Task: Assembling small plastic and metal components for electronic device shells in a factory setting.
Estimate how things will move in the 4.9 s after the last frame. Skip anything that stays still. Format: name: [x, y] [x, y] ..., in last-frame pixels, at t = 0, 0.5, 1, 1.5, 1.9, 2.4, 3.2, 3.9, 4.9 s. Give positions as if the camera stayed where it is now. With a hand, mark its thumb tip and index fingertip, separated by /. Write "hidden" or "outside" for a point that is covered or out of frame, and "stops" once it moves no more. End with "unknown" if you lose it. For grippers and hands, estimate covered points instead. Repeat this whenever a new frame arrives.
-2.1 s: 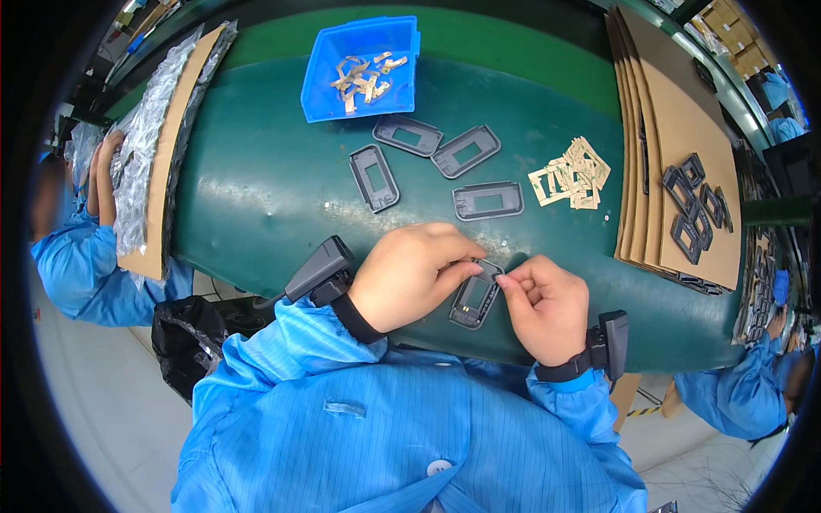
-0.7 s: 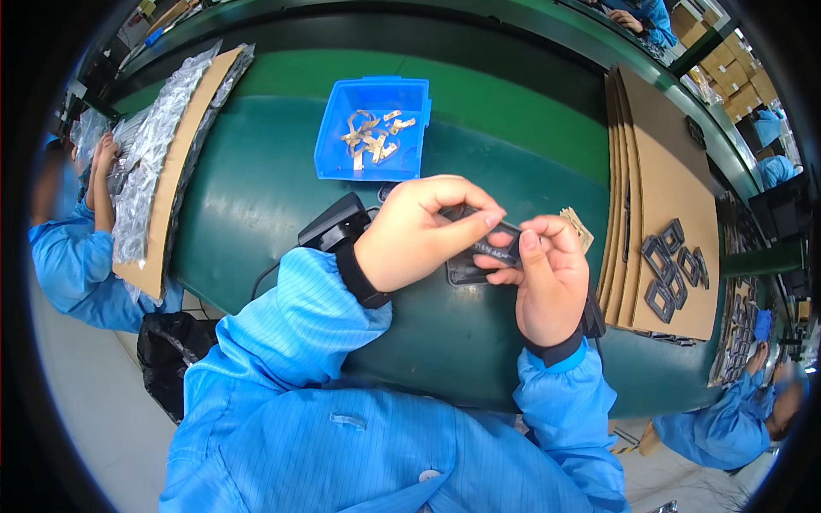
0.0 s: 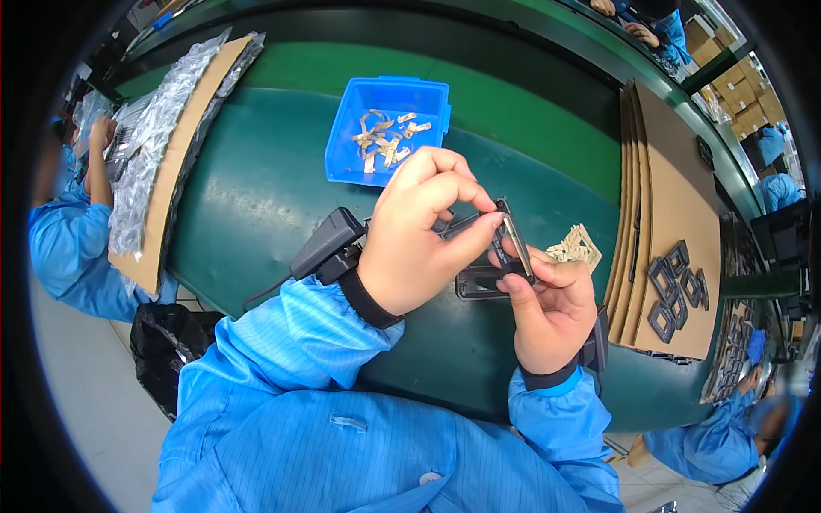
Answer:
dark gray plastic shell: [512, 241] [508, 244] [518, 243] [514, 251] [520, 262] [523, 273] [523, 276] [515, 278] [502, 283]
left hand: [483, 221]/[483, 204] [497, 224]/[495, 211] [490, 231]/[490, 225] [371, 125]/[375, 109] [514, 265]/[533, 235] [511, 279]/[529, 246] [508, 272]/[524, 251] [501, 264]/[525, 245] [494, 258]/[491, 250]
right hand: [505, 284]/[530, 270] [497, 291]/[525, 270] [513, 284]/[540, 259] [554, 250]/[533, 234] [544, 263]/[526, 249] [531, 273]/[528, 256] [533, 270]/[527, 261] [560, 257]/[526, 248] [498, 270]/[494, 223]

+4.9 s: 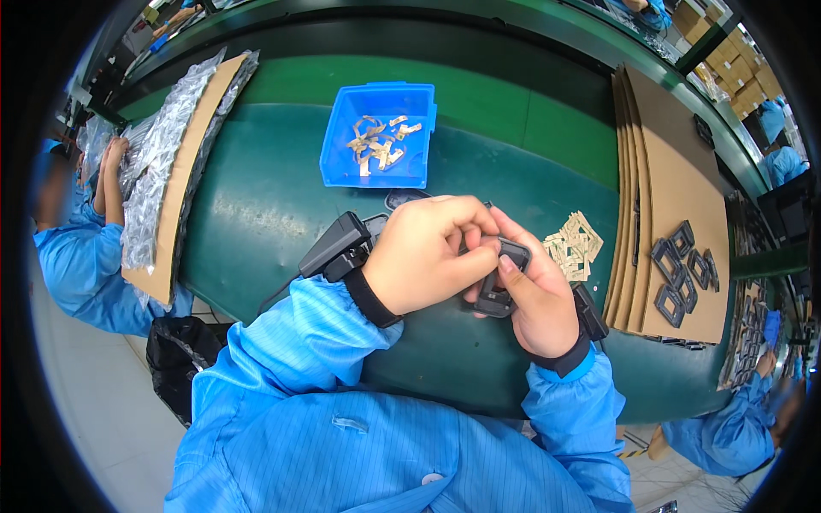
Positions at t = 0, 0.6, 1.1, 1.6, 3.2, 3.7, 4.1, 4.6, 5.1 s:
dark gray plastic shell: [500, 274] [499, 249] [494, 231] [512, 229] [520, 262] [527, 269] [517, 262] [491, 264] [515, 244]
left hand: [490, 250]/[487, 243] [493, 227]/[500, 218] [474, 212]/[476, 196] [492, 247]/[500, 235] [507, 262]/[523, 242] [512, 263]/[526, 248] [498, 252]/[511, 237] [486, 228]/[464, 234] [445, 193]/[460, 181]
right hand: [495, 261]/[489, 216] [527, 243]/[520, 228] [501, 268]/[506, 217] [496, 266]/[512, 219] [526, 257]/[527, 246] [543, 256]/[537, 254] [549, 238]/[534, 235] [529, 244]/[495, 231] [566, 234]/[535, 217]

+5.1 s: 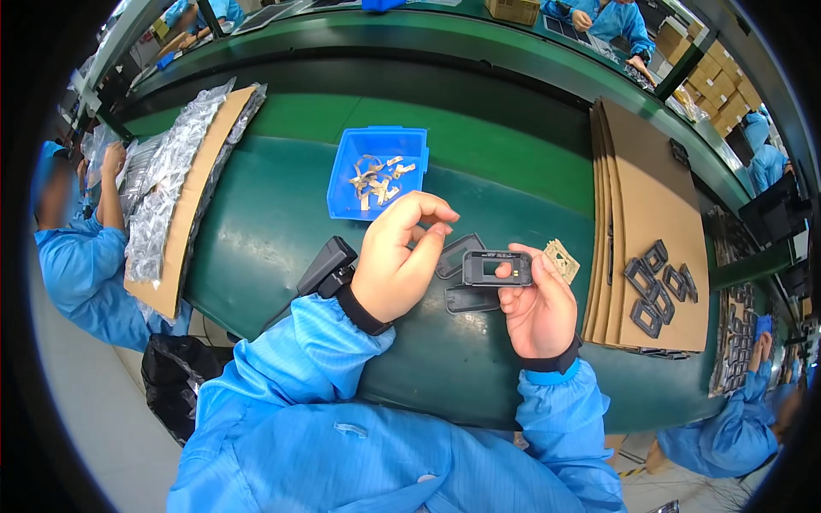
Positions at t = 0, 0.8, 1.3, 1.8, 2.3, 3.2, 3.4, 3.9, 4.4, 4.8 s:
dark gray plastic shell: [458, 254] [460, 251] [462, 249] [483, 297] [492, 327] hidden hidden [482, 336] stops
tan-backed adhesive frame gasket: hidden hidden hidden hidden [531, 285] [551, 275] [555, 272] [491, 272] [499, 261] [500, 257]
left hand: [434, 225]/[447, 214] [482, 248]/[477, 235] [456, 266]/[456, 245] [479, 311]/[490, 281] [503, 348]/[499, 323] [527, 308]/[526, 292] [516, 285]/[521, 267] [480, 263]/[488, 248] [476, 264]/[477, 258] [476, 257]/[471, 251]
right hand: [542, 258]/[514, 244] [590, 252]/[591, 248] [671, 272]/[676, 277] [563, 272]/[570, 253] [551, 278]/[550, 271] [543, 260]/[549, 247] [566, 262]/[565, 253] [501, 287]/[497, 271] [516, 281]/[511, 273] [511, 281]/[510, 273]

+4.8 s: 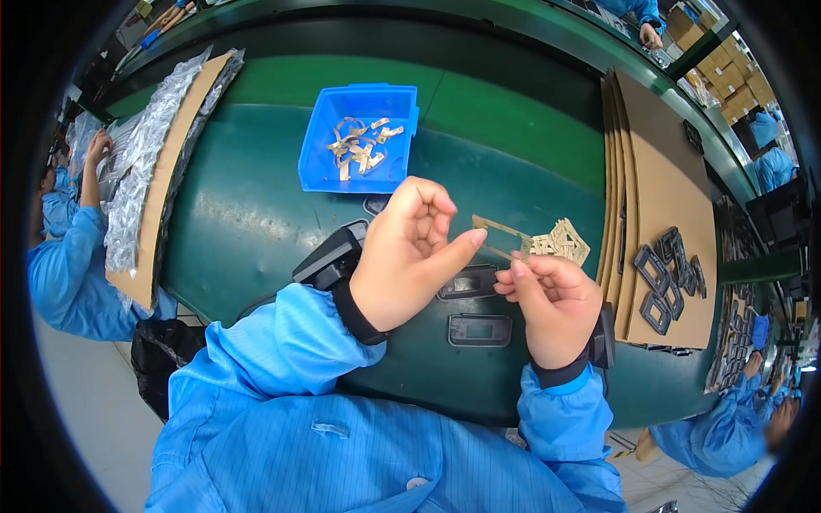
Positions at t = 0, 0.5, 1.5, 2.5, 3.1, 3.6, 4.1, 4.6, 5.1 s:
tan-backed adhesive frame gasket: [500, 239] [485, 237] [495, 262] [508, 238] [498, 246] [493, 262] [492, 258] [485, 266] [493, 259]
left hand: [472, 239]/[467, 231] [483, 278]/[481, 270] [468, 275]/[468, 272] [351, 141]/[348, 133] [467, 241]/[480, 230] [473, 254]/[485, 237] [474, 265]/[481, 251] [458, 240]/[464, 233] [367, 142]/[373, 126]
right hand: [513, 268]/[511, 257] [499, 272]/[506, 250] [514, 267]/[512, 260] [537, 249]/[531, 239] [510, 260]/[515, 235] [500, 265]/[485, 253] [496, 270]/[487, 255] [502, 266]/[486, 256] [509, 259]/[494, 249]

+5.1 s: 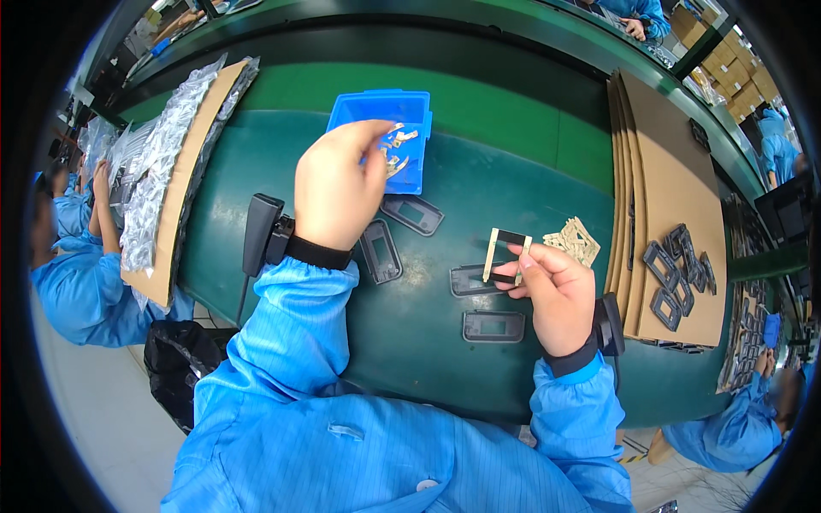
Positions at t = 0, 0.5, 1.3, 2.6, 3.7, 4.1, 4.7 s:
dark gray plastic shell: [494, 327] [494, 327] [502, 329] [498, 334] [491, 341] [475, 354] [475, 354]
tan-backed adhesive frame gasket: [507, 258] [514, 279] [512, 325] [498, 331] [490, 340] [472, 352] [472, 352]
left hand: [385, 146]/[390, 131] [477, 316]/[495, 303] [476, 347]/[487, 310] [471, 357]/[479, 331] [456, 360]/[467, 352] [441, 369]/[450, 360] [442, 367]/[449, 358]
right hand: [522, 257]/[508, 248] [532, 284]/[518, 278] [536, 327]/[538, 322] [517, 336]/[521, 333] [504, 340]/[515, 339] [488, 376]/[503, 339] [490, 372]/[501, 338]

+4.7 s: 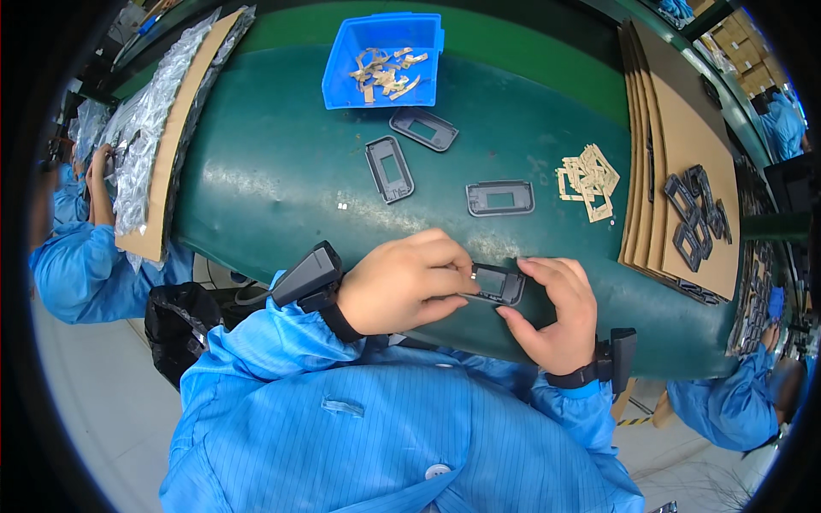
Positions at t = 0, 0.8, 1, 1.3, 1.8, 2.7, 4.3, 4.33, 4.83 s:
dark gray plastic shell: [494, 283] [495, 276] [496, 276] [494, 282] [491, 286] [558, 281] [579, 282] stops
dark gray plastic shell: [500, 198] [500, 198] [500, 198] [500, 198] [500, 198] [502, 201] [503, 258] stops
tan-backed adhesive frame gasket: [491, 282] [495, 276] [496, 276] [494, 281] [492, 284] [560, 281] [579, 282] stops
left hand: [458, 299]/[466, 288] [468, 293]/[473, 266] [480, 249]/[472, 239] [491, 243]/[484, 235] [503, 252]/[497, 244] [479, 231]/[492, 218] [517, 182]/[530, 174] [519, 185]/[531, 178] [520, 188]/[531, 181]
right hand: [510, 307]/[523, 266] [532, 283]/[540, 276] [538, 262]/[544, 265] [531, 263]/[537, 265] [521, 261]/[530, 266] [588, 280]/[593, 287] [602, 200]/[607, 197] [600, 200]/[604, 197] [597, 212]/[596, 207]

